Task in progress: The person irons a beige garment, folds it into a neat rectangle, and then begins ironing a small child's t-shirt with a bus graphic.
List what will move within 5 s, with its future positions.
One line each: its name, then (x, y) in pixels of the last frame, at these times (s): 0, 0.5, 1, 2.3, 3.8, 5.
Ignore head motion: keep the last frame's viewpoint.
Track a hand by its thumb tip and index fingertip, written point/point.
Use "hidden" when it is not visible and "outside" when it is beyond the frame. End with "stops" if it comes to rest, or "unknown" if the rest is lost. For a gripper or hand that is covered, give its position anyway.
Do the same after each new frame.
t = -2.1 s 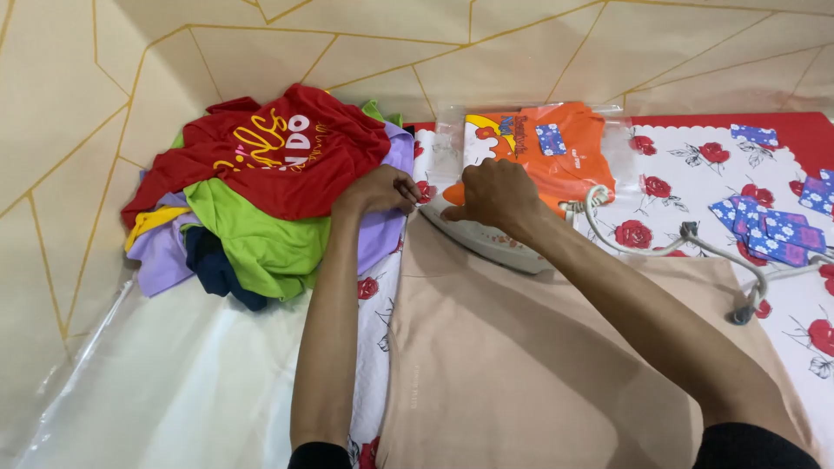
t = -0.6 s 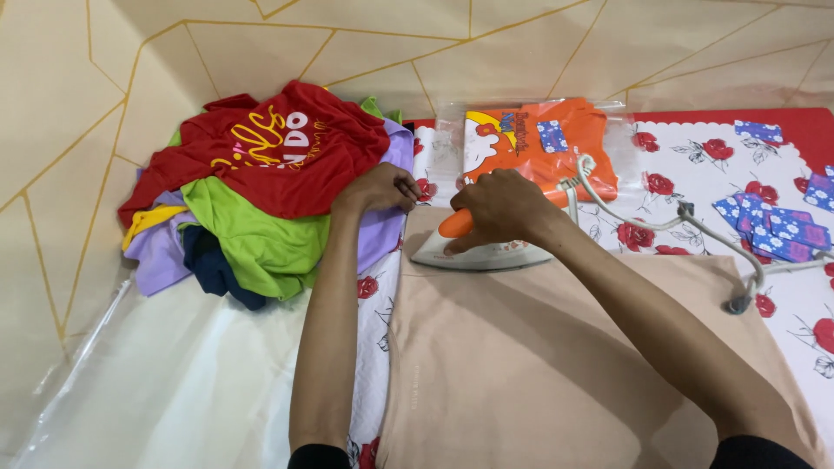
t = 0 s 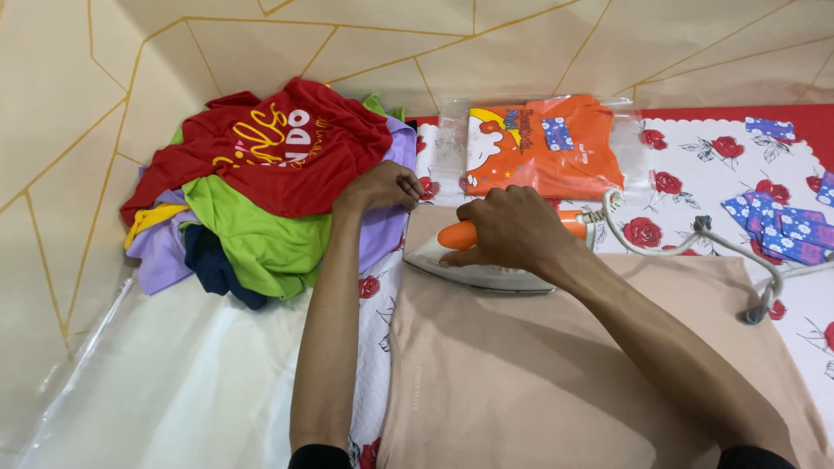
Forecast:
white and orange iron: (495, 254) (486, 293) (543, 259) (792, 95) (804, 100) (804, 100)
beige t-shirt: (577, 371) (577, 371) (577, 371) (577, 371) (579, 323) (579, 372)
left hand: (415, 211)/(423, 195) (416, 211)/(423, 194) (416, 209)/(424, 193) (452, 214)/(451, 201) (417, 121)/(423, 116) (425, 253)/(443, 251)
right hand: (446, 266)/(472, 227) (436, 318)/(447, 276) (499, 267)/(511, 232) outside/(803, 92) (666, 188)/(665, 181) (714, 272)/(711, 272)

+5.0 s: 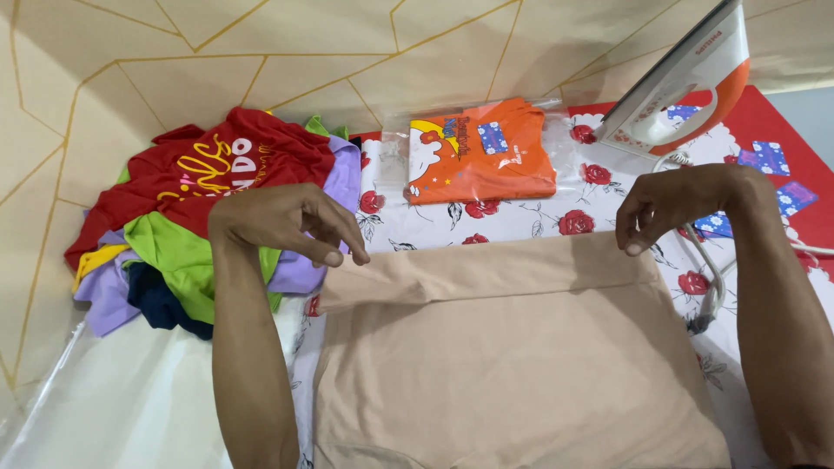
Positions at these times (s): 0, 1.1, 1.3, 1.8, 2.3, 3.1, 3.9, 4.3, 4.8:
white and orange iron: (687, 91) (687, 91) (687, 91) (687, 91) (687, 91) (711, 70) (548, 240) (535, 245) (498, 247)
beige t-shirt: (506, 365) (502, 352) (503, 352) (503, 344) stops
left hand: (341, 267)/(364, 263) (333, 242)/(346, 236) (337, 255)/(343, 241) (336, 239)/(346, 228) (340, 235)/(343, 227) stops
right hand: (631, 255)/(631, 255) (648, 255)/(621, 229) (645, 259)/(623, 236) (642, 247)/(649, 232) (652, 145)/(678, 144) (741, 55)/(750, 62) (514, 234)/(534, 217) (500, 243)/(516, 221) (458, 244)/(480, 222)

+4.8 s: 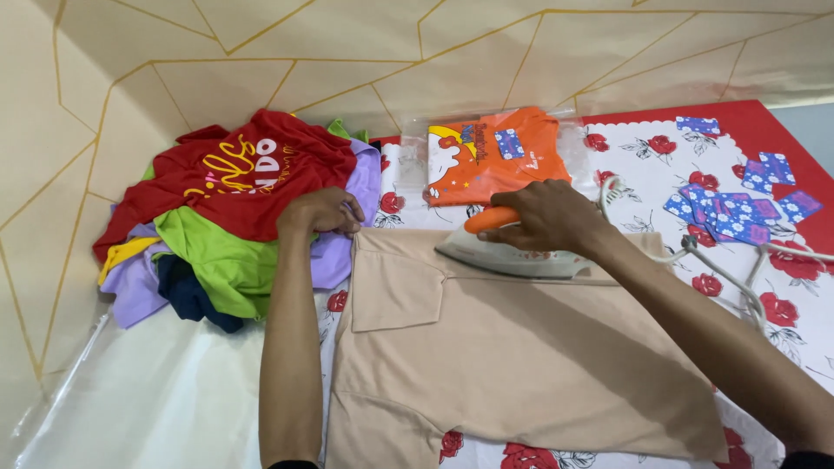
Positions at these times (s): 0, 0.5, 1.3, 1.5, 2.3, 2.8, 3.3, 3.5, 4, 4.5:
white and orange iron: (519, 245) (475, 242) (427, 234) (426, 234) (551, 239) (636, 248) (543, 251) (460, 255) (429, 287) (470, 295)
right hand: (483, 240)/(502, 220) (433, 245)/(454, 220) (388, 233)/(411, 206) (387, 225)/(409, 203) (511, 224)/(534, 203) (599, 232)/(636, 226) (504, 240)/(523, 214) (411, 250)/(436, 220) (396, 301)/(399, 270) (430, 299)/(451, 269)

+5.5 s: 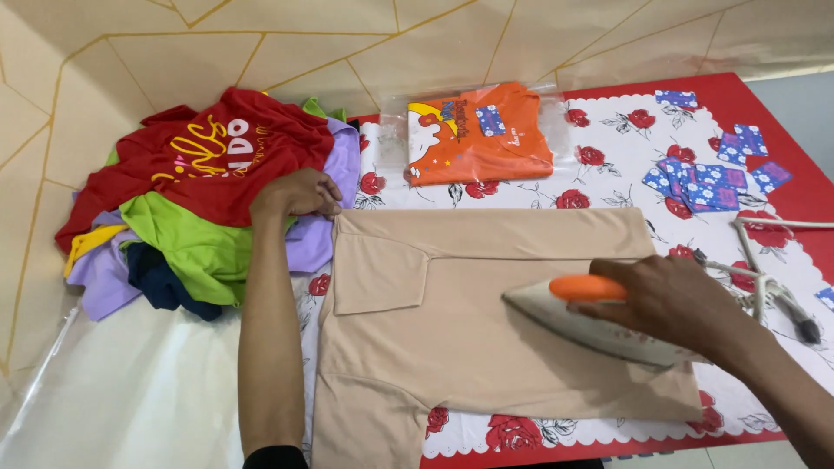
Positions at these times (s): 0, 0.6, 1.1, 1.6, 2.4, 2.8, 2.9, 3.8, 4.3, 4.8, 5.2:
white and orange iron: (606, 315) (641, 364) (663, 380) (773, 113) (706, 103) (693, 107) stops
left hand: (334, 211)/(340, 205) (334, 213)/(340, 204) (336, 213)/(341, 203) (336, 208)/(343, 200) (356, 193)/(355, 178) (389, 161)/(395, 148) (387, 150)/(392, 139) (350, 286)/(342, 283) (354, 208)/(346, 196) (355, 217)/(358, 197) (384, 292)/(389, 261)
right hand: (576, 310)/(617, 300) (633, 380)/(646, 359) (654, 403)/(672, 380) outside/(809, 112) (780, 94)/(756, 110) (790, 56)/(765, 58) (737, 66)/(714, 63) (408, 301)/(403, 265) (409, 202)/(414, 216) (426, 218)/(424, 202) (511, 273)/(494, 239)

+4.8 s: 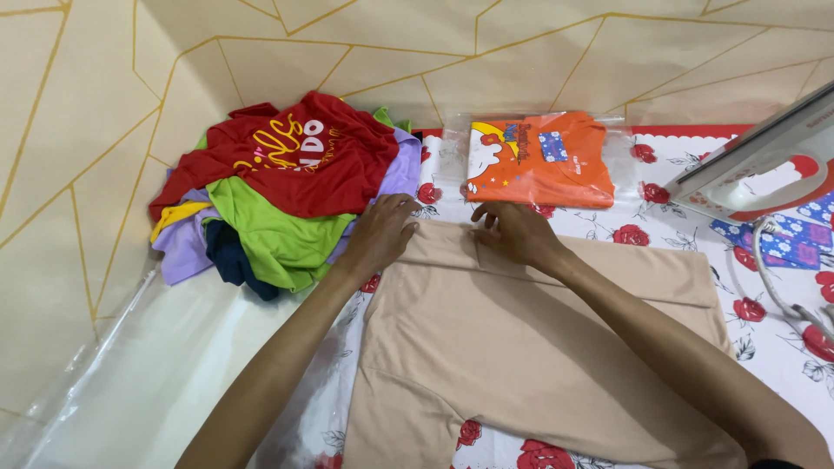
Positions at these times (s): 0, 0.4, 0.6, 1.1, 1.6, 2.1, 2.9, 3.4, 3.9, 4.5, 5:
white and orange iron: (769, 167) (769, 167) (769, 167) (769, 167) (769, 167) (769, 167) (800, 163) (671, 357) (605, 377) (556, 343) (485, 349)
beige t-shirt: (541, 339) (541, 339) (541, 339) (547, 351) (550, 356) stops
left hand: (412, 228)/(417, 208) (433, 304)/(442, 274) (446, 416)/(461, 366) outside/(472, 410) (436, 459)/(429, 400) (419, 434)/(409, 386) (426, 440)/(414, 386) (426, 443)/(410, 391) (414, 435)/(401, 396) (410, 453)/(387, 413) (409, 456)/(385, 409)
right hand: (481, 238)/(480, 221) (563, 304)/(549, 267) (586, 386)/(579, 330) (623, 435)/(619, 351) (663, 372)/(664, 311) (668, 300)/(678, 259) outside (654, 346)/(654, 307) (572, 381)/(569, 349) (510, 338)/(528, 307) (441, 353)/(450, 323)

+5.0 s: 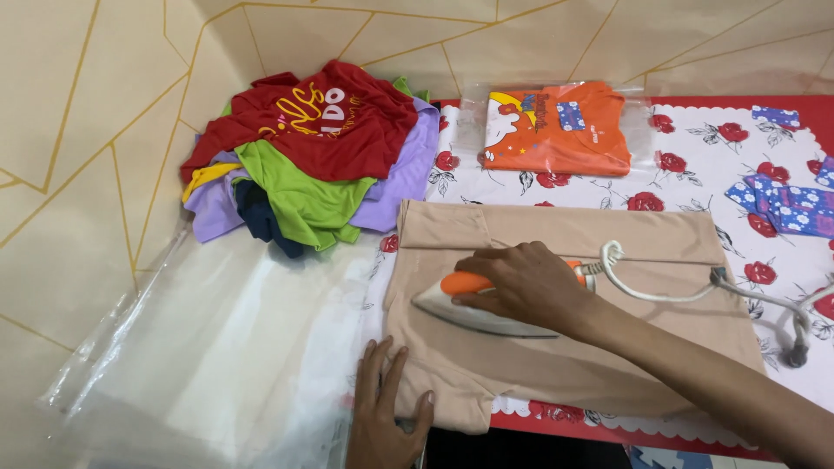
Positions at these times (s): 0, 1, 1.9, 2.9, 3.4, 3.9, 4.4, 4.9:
white and orange iron: (498, 302) (477, 314) (534, 317) (678, 301) (723, 392) (735, 308) (734, 371) (753, 322)
right hand: (458, 301)/(466, 275) (438, 319)/(443, 292) (495, 321)/(500, 292) (648, 293)/(643, 269) (698, 404)/(680, 361) (694, 291)/(709, 264) (714, 375)/(696, 342) (716, 294)/(712, 270)

